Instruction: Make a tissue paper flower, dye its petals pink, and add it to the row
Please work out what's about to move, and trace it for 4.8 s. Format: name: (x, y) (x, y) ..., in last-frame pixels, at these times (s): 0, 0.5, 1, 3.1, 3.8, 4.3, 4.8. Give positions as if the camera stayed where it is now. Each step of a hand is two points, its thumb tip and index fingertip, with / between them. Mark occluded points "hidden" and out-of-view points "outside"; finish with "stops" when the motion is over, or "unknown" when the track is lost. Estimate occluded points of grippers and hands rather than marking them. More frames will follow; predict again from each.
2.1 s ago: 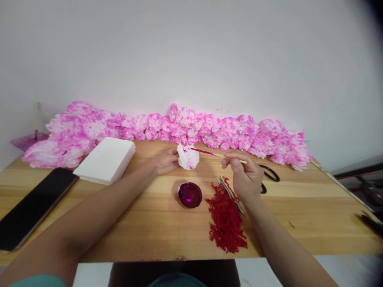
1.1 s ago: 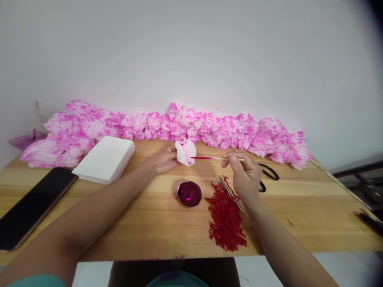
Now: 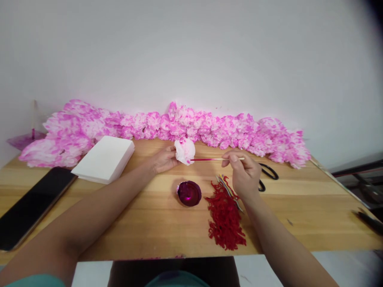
thin wooden stick with red-stained tip: (217, 159) (221, 155) (225, 164) (220, 150) (220, 144) stops
right hand: (230, 155)/(223, 159) (235, 152)/(227, 154) (244, 158)/(230, 164) (237, 139)/(227, 150) (238, 138)/(226, 145) (233, 140)/(220, 143) (238, 137)/(225, 142)

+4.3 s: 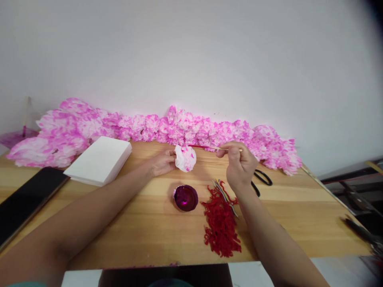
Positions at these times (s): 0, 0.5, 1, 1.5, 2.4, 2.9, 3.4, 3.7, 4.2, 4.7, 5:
thin wooden stick with red-stained tip: (215, 147) (217, 148) (216, 150) (221, 151) (216, 154) (216, 155) (220, 154) (219, 155) (216, 153) (200, 190) (215, 185)
right hand: (230, 145)/(218, 148) (235, 143)/(223, 147) (235, 144)/(222, 149) (239, 144)/(226, 149) (235, 144)/(223, 153) (232, 146)/(221, 155) (236, 146)/(223, 154) (233, 146)/(221, 155) (236, 146)/(223, 154) (199, 184)/(207, 197) (220, 173)/(217, 187)

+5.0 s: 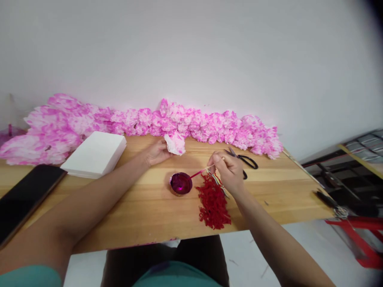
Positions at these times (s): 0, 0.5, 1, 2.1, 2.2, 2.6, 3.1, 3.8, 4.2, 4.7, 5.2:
thin wooden stick with red-stained tip: (206, 168) (213, 147) (206, 139) (206, 143) (210, 142) (206, 143) (206, 144) (203, 147) (208, 152) (194, 170) (202, 160)
right hand: (211, 157)/(209, 171) (229, 133)/(220, 143) (219, 132)/(211, 138) (220, 135)/(213, 141) (224, 134)/(215, 141) (219, 136)/(211, 142) (218, 135)/(211, 143) (214, 139)/(208, 148) (222, 140)/(214, 151) (190, 166)/(202, 176) (204, 146)/(203, 159)

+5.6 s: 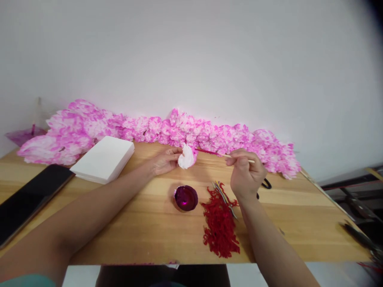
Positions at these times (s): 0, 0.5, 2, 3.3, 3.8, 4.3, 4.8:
white and pink tissue paper flower: (187, 156) (187, 157) (192, 159) (190, 155) (194, 159) (194, 164) (189, 155)
thin wooden stick with red-stained tip: (224, 156) (223, 151) (216, 143) (203, 148) (201, 148) (205, 149) (211, 145)
left hand: (183, 156)/(183, 151) (183, 157)/(183, 152) (190, 161)/(188, 156) (188, 159)/(186, 152) (193, 165)/(192, 158) (194, 166)/(191, 160) (188, 158)/(186, 152)
right hand: (242, 156)/(233, 157) (235, 156)/(227, 154) (209, 158)/(208, 153) (202, 162)/(201, 160) (199, 162)/(198, 158) (204, 159)/(203, 158) (211, 159)/(209, 156)

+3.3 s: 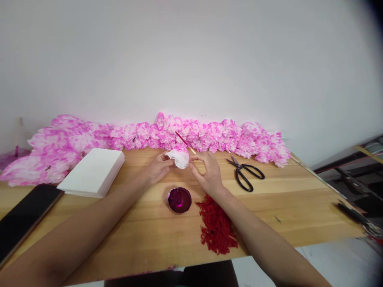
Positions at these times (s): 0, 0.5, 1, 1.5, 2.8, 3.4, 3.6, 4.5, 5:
white and pink tissue paper flower: (179, 156) (184, 161) (185, 165) (179, 157) (179, 157) (177, 155) (176, 155) (175, 152) (175, 152)
thin wooden stick with red-stained tip: (191, 148) (189, 149) (193, 149) (197, 145) (208, 154) (205, 155) (203, 155) (200, 161) (197, 162)
left hand: (178, 161)/(176, 154) (183, 166)/(182, 159) (184, 167)/(182, 161) (178, 160)/(177, 154) (175, 159)/(177, 155) (174, 157)/(174, 153) (174, 157)/(174, 153) stops
right hand: (192, 163)/(190, 160) (189, 163)/(187, 159) (193, 159)/(191, 158) (199, 158)/(197, 156) (221, 155)/(209, 157) (219, 155)/(207, 157) (217, 154)/(206, 158) (212, 157)/(201, 163) (207, 157)/(200, 166)

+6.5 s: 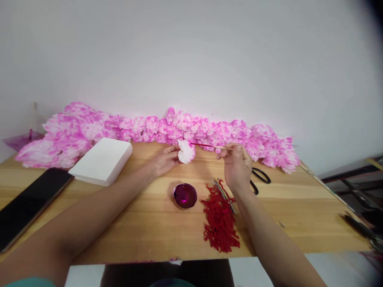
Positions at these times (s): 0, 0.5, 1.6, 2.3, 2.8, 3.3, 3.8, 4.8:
thin wooden stick with red-stained tip: (217, 147) (211, 147) (213, 149) (209, 151) (208, 153) (205, 155) (210, 155) (209, 175)
right hand: (237, 145)/(226, 148) (229, 147)/(219, 148) (232, 145)/(222, 148) (227, 146)/(218, 151) (224, 146)/(215, 152) (221, 147)/(213, 153) (224, 145)/(216, 153) (225, 157)/(216, 170)

